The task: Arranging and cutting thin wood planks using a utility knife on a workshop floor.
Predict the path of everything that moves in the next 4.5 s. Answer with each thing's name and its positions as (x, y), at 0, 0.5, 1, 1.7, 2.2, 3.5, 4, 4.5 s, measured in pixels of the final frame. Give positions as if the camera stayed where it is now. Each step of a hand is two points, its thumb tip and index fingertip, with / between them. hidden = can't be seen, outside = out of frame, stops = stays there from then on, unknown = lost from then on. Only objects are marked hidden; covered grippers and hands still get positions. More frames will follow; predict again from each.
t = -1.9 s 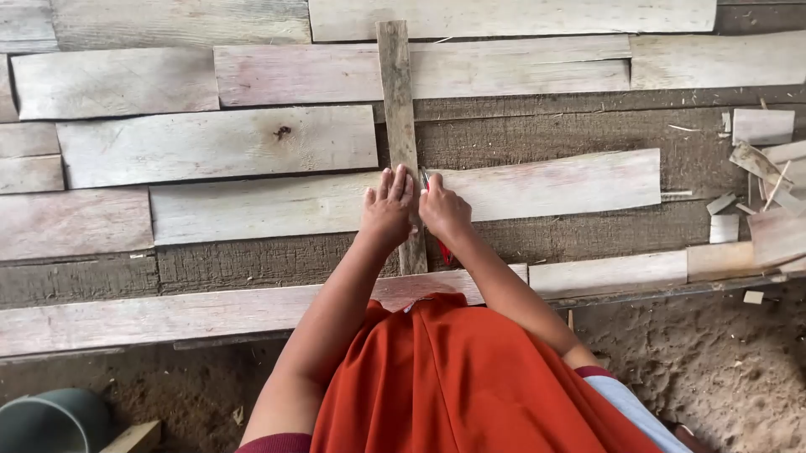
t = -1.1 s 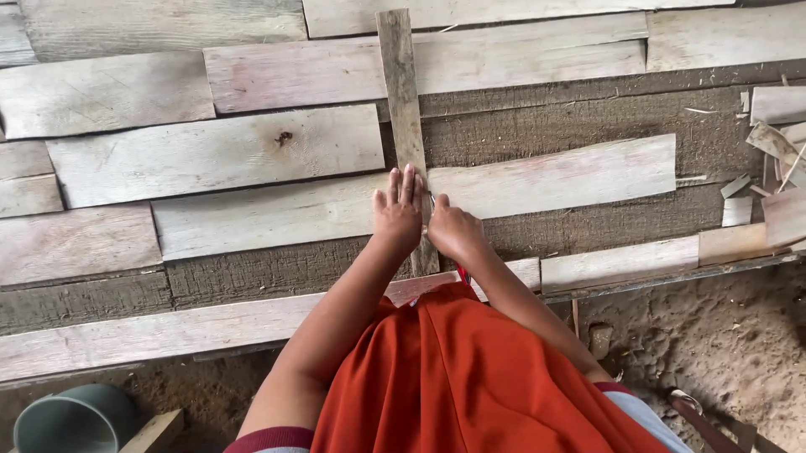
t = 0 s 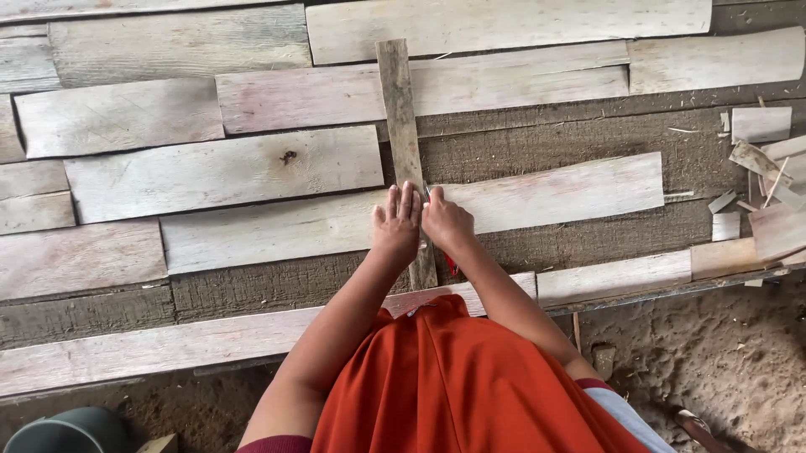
red utility knife: (442, 239) (450, 265) (436, 250) (489, 252) (488, 252) (438, 216) (477, 198) (527, 175)
narrow wooden straightedge: (407, 162) (405, 158) (404, 153) (401, 153) (399, 150) (412, 158) (421, 158) (534, 112)
pale veneer offcut: (548, 194) (548, 194) (548, 194) (548, 194) (559, 186) (580, 160) stops
left hand: (410, 242)/(413, 195) (406, 240)/(412, 194) (419, 241)/(411, 189) (405, 236)/(412, 188) (406, 236)/(409, 185) (416, 242)/(415, 192) (412, 240)/(411, 184) (378, 232)/(395, 189)
right hand: (427, 206)/(434, 203) (436, 237)/(437, 233) (435, 265)/(442, 262) (500, 224)/(502, 231) (502, 215)/(500, 223) (436, 227)/(443, 215) (419, 241)/(440, 211) (495, 191)/(524, 172)

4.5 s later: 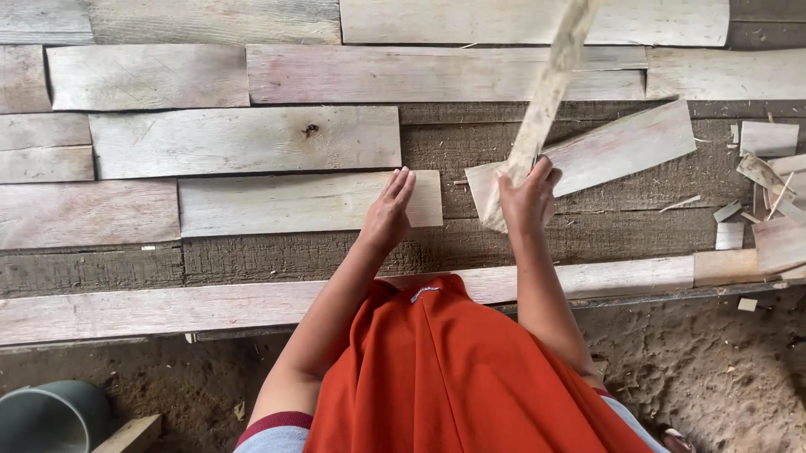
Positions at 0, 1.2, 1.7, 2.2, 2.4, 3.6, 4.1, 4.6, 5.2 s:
red utility knife: (539, 164) (398, 190) (404, 189) (443, 183) (499, 179) (543, 221) (543, 248) (617, 280) (792, 319)
narrow wooden straightedge: (542, 111) (536, 112) (536, 112) (536, 112) (543, 98) (560, 109) (546, 127) (629, 163) (803, 213)
pale veneer offcut: (592, 157) (592, 157) (592, 157) (592, 157) (580, 152) (601, 156) (603, 123) (666, 156) outside
left hand: (392, 214)/(412, 172) (370, 220)/(329, 175) (373, 221)/(333, 175) (378, 217)/(337, 170) (395, 205)/(380, 170) (475, 202)/(498, 176) (490, 232)/(495, 215) (555, 258)/(556, 246) (757, 274)/(750, 258)
right hand: (507, 178)/(536, 160) (393, 217)/(393, 170) (398, 218)/(399, 171) (436, 192)/(442, 168) (484, 187)/(505, 177) (528, 201)/(535, 200) (527, 233)/(534, 229) (605, 260)/(609, 259) (788, 295)/(780, 291)

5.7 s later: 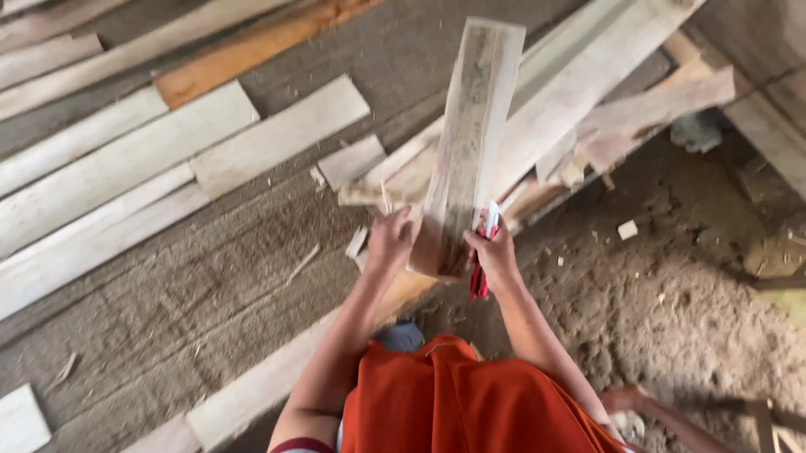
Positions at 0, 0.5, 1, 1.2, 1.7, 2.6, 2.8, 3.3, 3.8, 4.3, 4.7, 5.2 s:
red utility knife: (485, 249) (455, 188) (457, 175) (458, 171) (460, 166) (355, 181) (340, 188) (442, 170) (483, 156) (484, 200) (485, 250) (475, 231)
narrow wooden straightedge: (469, 151) (408, 138) (450, 123) (448, 126) (454, 114) stops
pale veneer offcut: (494, 138) (423, 123) (469, 116) (465, 115) (477, 104) stops
long veneer strip with a knot: (573, 101) (573, 101) (573, 101) (573, 101) (573, 101) (573, 101) (573, 101) (573, 101) (573, 101) (573, 101) (530, 157) (530, 144)
small rectangular veneer piece: (351, 161) (351, 161) (351, 161) (351, 161) (351, 161) (351, 161) (311, 192) (409, 134) (451, 137) (448, 190) (445, 182) (445, 182)
bunch of veneer scraps: (586, 138) (586, 138) (586, 138) (586, 138) (586, 138) (586, 138) (586, 138) (586, 138) (586, 138) (586, 138) (539, 177) (536, 170)
left hand: (413, 223)/(411, 209) (392, 198)/(381, 173) (400, 192)/(403, 184) (411, 212)/(406, 204) (409, 192)/(398, 190) (344, 226)/(340, 225) (329, 234)/(322, 231) (398, 211)/(392, 196) (384, 214)/(382, 195) (400, 195)/(383, 195) (402, 179)/(388, 186) (406, 173)/(389, 186)
right hand: (466, 233)/(479, 216) (449, 194)/(454, 187) (465, 192)/(452, 174) (464, 184)/(455, 171) (470, 173)/(466, 174) (360, 187)/(351, 173) (346, 195)/(333, 168) (422, 163)/(432, 162) (472, 157)/(475, 156) (474, 207)/(490, 217) (473, 222)/(483, 230) (461, 208)/(468, 210)

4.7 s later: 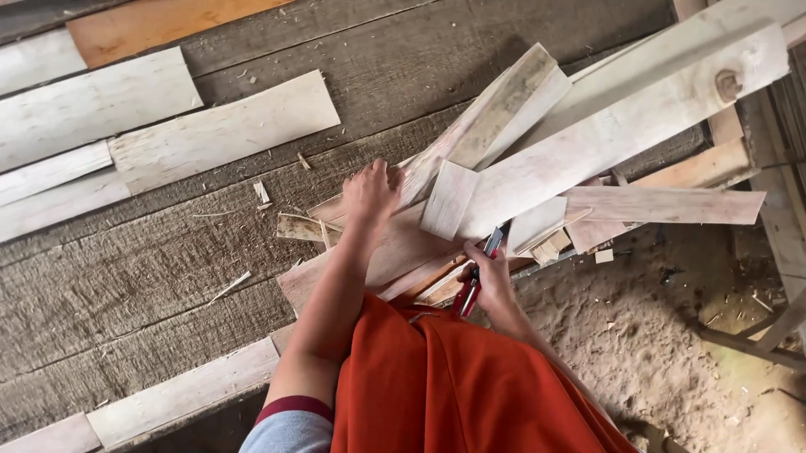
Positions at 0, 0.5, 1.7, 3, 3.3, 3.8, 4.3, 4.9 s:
red utility knife: (476, 272) (470, 250) (551, 222) (552, 203) (583, 210) (582, 174) (568, 182) (550, 164)
long veneer strip with a knot: (548, 167) (556, 155) (578, 119) (619, 120) (626, 129) (544, 135) (552, 147) (533, 114)
small rectangular veneer piece: (450, 200) (450, 200) (450, 200) (534, 174) (600, 151) (573, 155) hidden hidden
bunch of veneer scraps: (554, 220) (552, 212) (608, 152) stops
left hand: (402, 175)/(385, 178) (408, 173)/(386, 181) (462, 194)/(453, 179) (493, 232)/(476, 215) (491, 219)/(484, 215) (433, 197)/(421, 207) (381, 202)/(377, 195) (311, 235)/(274, 227)
right hand: (469, 241)/(479, 248) (461, 224)/(468, 225) (533, 196)/(545, 201) (521, 198)/(549, 187) (578, 178)/(590, 177) (557, 164)/(570, 158) (563, 145)/(568, 156) (562, 126)/(560, 130)

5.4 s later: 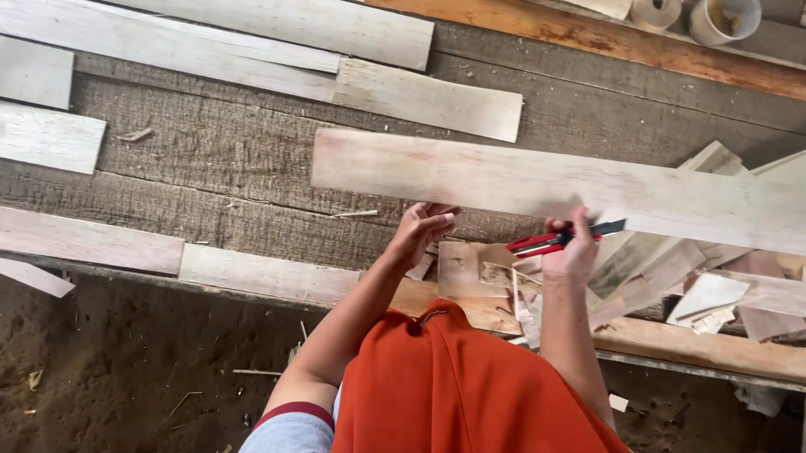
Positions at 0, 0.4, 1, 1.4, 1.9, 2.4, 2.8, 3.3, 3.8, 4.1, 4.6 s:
red utility knife: (563, 238) (477, 227) (427, 229) (421, 227) (404, 200) (408, 209) (436, 236) (469, 236) (436, 215) (430, 206) (497, 179)
long veneer strip with a knot: (586, 189) (508, 176) (465, 183) (453, 179) (434, 172) (437, 179) (431, 174) (453, 180) (403, 154) (412, 148) (448, 130)
left hand: (449, 218)/(444, 199) (363, 177)/(368, 177) (323, 175)/(331, 175) (322, 174)/(331, 180) (354, 181)/(343, 152) (355, 195)/(347, 154) (396, 205)/(393, 155) (384, 201)/(394, 157) (322, 183)/(334, 129) (309, 179)/(322, 127) (353, 152)/(345, 157)
right hand: (586, 204)/(584, 215) (483, 193)/(487, 203) (425, 194)/(422, 202) (420, 194)/(419, 202) (397, 196)/(404, 174) (396, 204)/(402, 177) (429, 210)/(442, 207) (482, 209)/(482, 216) (450, 186)/(450, 188) (440, 178)/(442, 180) (513, 146)/(515, 141)

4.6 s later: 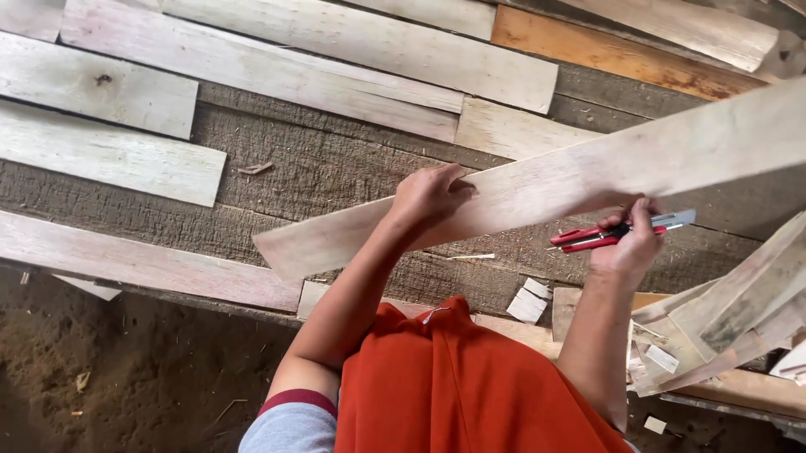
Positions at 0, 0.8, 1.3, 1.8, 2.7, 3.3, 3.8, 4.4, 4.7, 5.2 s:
red utility knife: (620, 232) (551, 251) (595, 265) (567, 267) (575, 257) (560, 256) (570, 251) (539, 276) (551, 294) (586, 312)
long veneer strip with a knot: (579, 180) (556, 78) (455, 81) (489, 146) (486, 174) (479, 185) (489, 183) (567, 210) (551, 208) (551, 208)
left hand: (473, 191)/(461, 194) (516, 172)/(524, 165) (464, 130)/(454, 106) (538, 210)/(525, 194) (417, 185)/(410, 179) (408, 190)/(410, 187) (410, 189)/(411, 191) (520, 235)/(524, 243) (536, 265)/(541, 267) (549, 320)/(557, 304)
right hand: (643, 202)/(646, 197) (510, 246)/(572, 206) (602, 243)/(597, 243) (595, 239)/(598, 239) (599, 228)/(596, 238) (581, 227)/(580, 236) (592, 223)/(592, 231) (529, 280)/(527, 269) (543, 299)/(542, 290) (585, 326)/(580, 308)

